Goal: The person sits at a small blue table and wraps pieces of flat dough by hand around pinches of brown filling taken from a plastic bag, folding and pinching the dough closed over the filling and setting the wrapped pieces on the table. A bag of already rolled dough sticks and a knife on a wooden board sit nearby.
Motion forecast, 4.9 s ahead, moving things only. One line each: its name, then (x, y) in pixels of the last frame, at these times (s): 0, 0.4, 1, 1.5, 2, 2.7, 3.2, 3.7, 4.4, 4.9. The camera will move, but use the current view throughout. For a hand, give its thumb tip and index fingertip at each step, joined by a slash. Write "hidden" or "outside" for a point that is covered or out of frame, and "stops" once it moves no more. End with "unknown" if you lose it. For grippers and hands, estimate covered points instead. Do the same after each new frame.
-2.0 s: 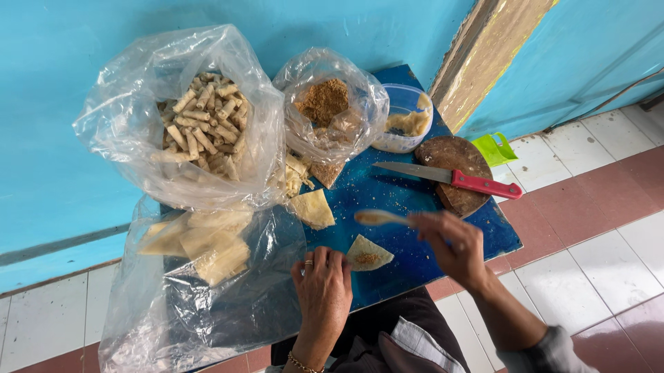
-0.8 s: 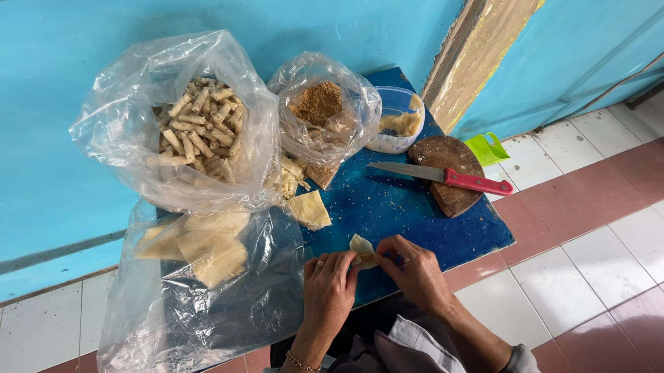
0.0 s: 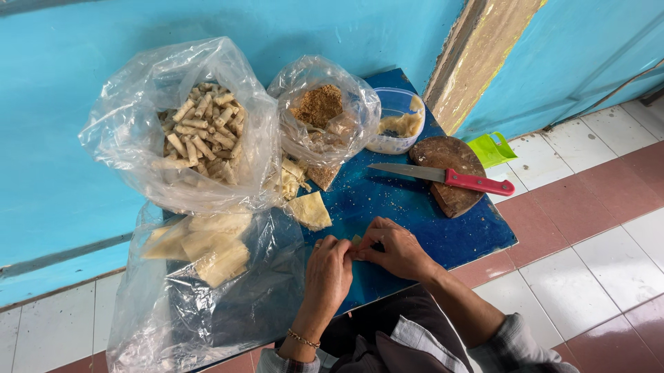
left hand: (351, 253)/(349, 250) (351, 257)/(349, 252) (350, 250)/(349, 249) (350, 252)/(354, 244) (349, 251)/(354, 242) (354, 248)/(353, 237) (350, 242)/(350, 229) (336, 234)/(333, 224) (314, 242)/(313, 227) (323, 243)/(321, 224)
right hand: (360, 256)/(366, 249) (363, 262)/(363, 253) (360, 262)/(360, 250) (361, 250)/(365, 242) (363, 254)/(364, 244) (366, 253)/(359, 237) (360, 247)/(356, 227) (346, 204)/(340, 198) (321, 227)/(313, 210) (322, 207)/(321, 204)

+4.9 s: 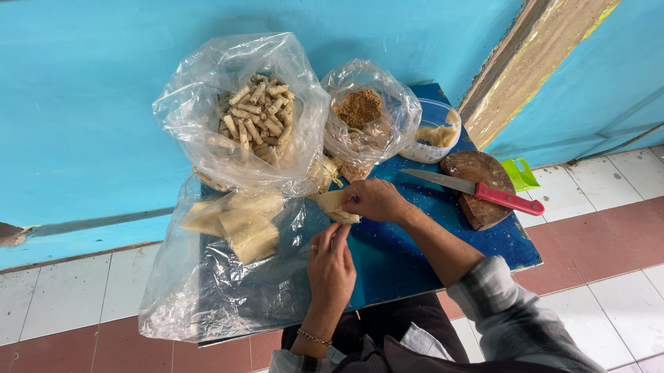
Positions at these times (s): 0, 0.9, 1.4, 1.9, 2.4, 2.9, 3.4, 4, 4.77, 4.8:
triangular dough wrapper: (336, 205) (333, 204) (341, 191) (372, 229) (383, 255) stops
left hand: (346, 241)/(347, 223) (351, 248)/(346, 217) (352, 250)/(346, 220) (345, 244)/(343, 219) (368, 282)/(370, 266) (372, 287)/(374, 269) stops
right hand: (347, 208)/(346, 205) (340, 209)/(342, 204) (352, 177)/(352, 174) (393, 237)/(385, 232) (402, 261)/(397, 248) (411, 167)/(412, 147) (415, 168)/(415, 151) (430, 177)/(422, 168) (412, 256)/(380, 243) (412, 259)/(380, 245)

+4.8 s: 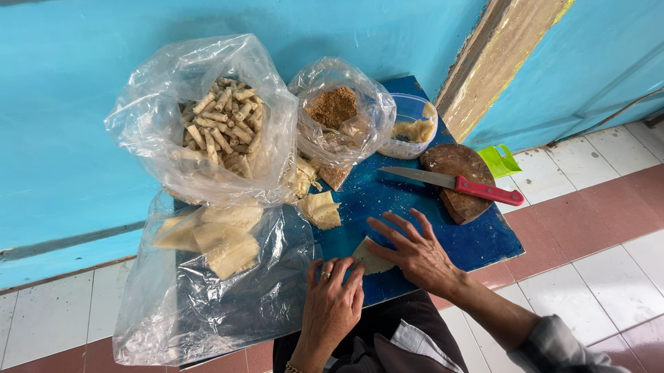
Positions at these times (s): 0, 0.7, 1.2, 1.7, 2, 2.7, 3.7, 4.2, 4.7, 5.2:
small translucent plastic spoon: hidden hidden (357, 124) (352, 124) (348, 124) (341, 124) (375, 254) (372, 262) (382, 275) (368, 137)
left hand: (360, 285)/(360, 267) (363, 286)/(363, 271) (367, 290)/(367, 272) (365, 287)/(366, 269) (366, 287)/(365, 270) (361, 283)/(362, 266) (362, 268)/(357, 240) (347, 274)/(342, 259) (349, 272)/(346, 268) (354, 269)/(345, 268)
right hand: (398, 255)/(365, 244) (344, 116)/(340, 115) (357, 135)/(357, 134) (340, 127)/(341, 124) (345, 117)/(340, 114) (355, 120)/(350, 123) (399, 270)/(389, 250) (396, 277)/(383, 256) (408, 287)/(398, 272) (396, 149)/(396, 143)

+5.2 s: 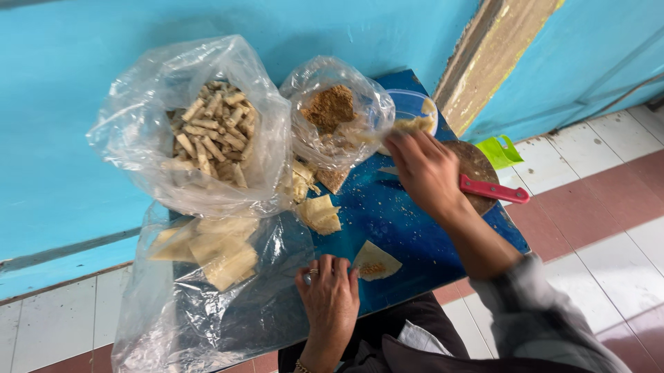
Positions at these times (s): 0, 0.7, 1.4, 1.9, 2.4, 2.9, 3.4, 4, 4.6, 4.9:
small translucent plastic spoon: (365, 137) (338, 125) stops
triangular dough wrapper: (376, 262) (373, 261) (369, 259) (367, 256) (364, 255) (365, 253) (364, 250) (364, 250) (365, 248) (360, 242)
left hand: (356, 270)/(347, 270) (350, 265)/(347, 266) (362, 270)/(357, 257) (363, 275)/(363, 260) (356, 264)/(354, 260) (358, 267)/(355, 259) (355, 255)/(354, 255) (358, 258)/(357, 254) (360, 253)/(361, 245) (360, 246)/(358, 238)
right hand: (395, 147)/(394, 142) (393, 270)/(400, 258) (380, 271)/(380, 257) (372, 282)/(368, 270) (367, 266)/(375, 255) (366, 265)/(366, 259) (366, 268)/(367, 260) (369, 260)/(373, 255) (380, 251)/(370, 243) (385, 260)/(369, 238)

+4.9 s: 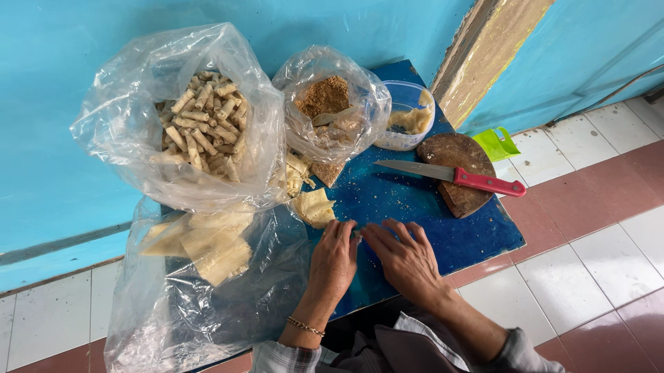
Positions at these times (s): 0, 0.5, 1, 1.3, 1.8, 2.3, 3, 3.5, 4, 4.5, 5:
triangular dough wrapper: (357, 234) (349, 205) hidden hidden hidden hidden hidden hidden hidden hidden hidden
triangular dough wrapper: (314, 208) (314, 208) (314, 208) (317, 202) (358, 231) (360, 234) (354, 214) (367, 246) stops
left hand: (357, 238)/(355, 230) (344, 218)/(349, 230) (288, 219)/(291, 210) (293, 213)/(296, 206) (351, 226)/(344, 225) (347, 225)/(345, 222) (342, 219)/(341, 218) (347, 265)/(349, 258) (353, 266)/(355, 258) stops
right hand: (382, 252)/(366, 230) (362, 209)/(359, 199) (313, 176)/(319, 166) (329, 196)/(329, 190) (361, 215)/(350, 216) (361, 219)/(355, 207) (366, 212)/(359, 205) (399, 152)/(400, 124) (402, 148)/(396, 134) (393, 144)/(392, 135) (395, 147)/(402, 133)

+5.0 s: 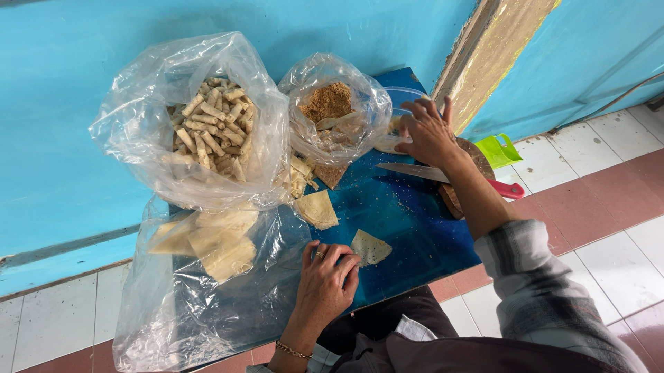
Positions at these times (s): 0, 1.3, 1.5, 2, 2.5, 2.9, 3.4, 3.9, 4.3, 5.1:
small translucent plastic spoon: (337, 121) (337, 121) (337, 121) (337, 121) (330, 123) (333, 122) (336, 121) (340, 120) (369, 197) (372, 245)
left hand: (353, 269)/(357, 262) (357, 267)/(358, 257) (355, 269)/(356, 258) (357, 269)/(358, 262) (362, 269)/(362, 264) (363, 273)/(364, 265) (364, 272)/(364, 265) (358, 268)/(359, 263) (341, 249)/(344, 237) (354, 266)/(357, 248)
right hand: (397, 152)/(404, 139) (390, 248)/(365, 231) (386, 248)/(359, 233) (395, 248)/(378, 237) (344, 111)/(341, 113) (345, 117)/(344, 118) (338, 116)/(341, 116) (351, 120)/(354, 122) (381, 194)/(381, 192) (389, 241)/(376, 228)

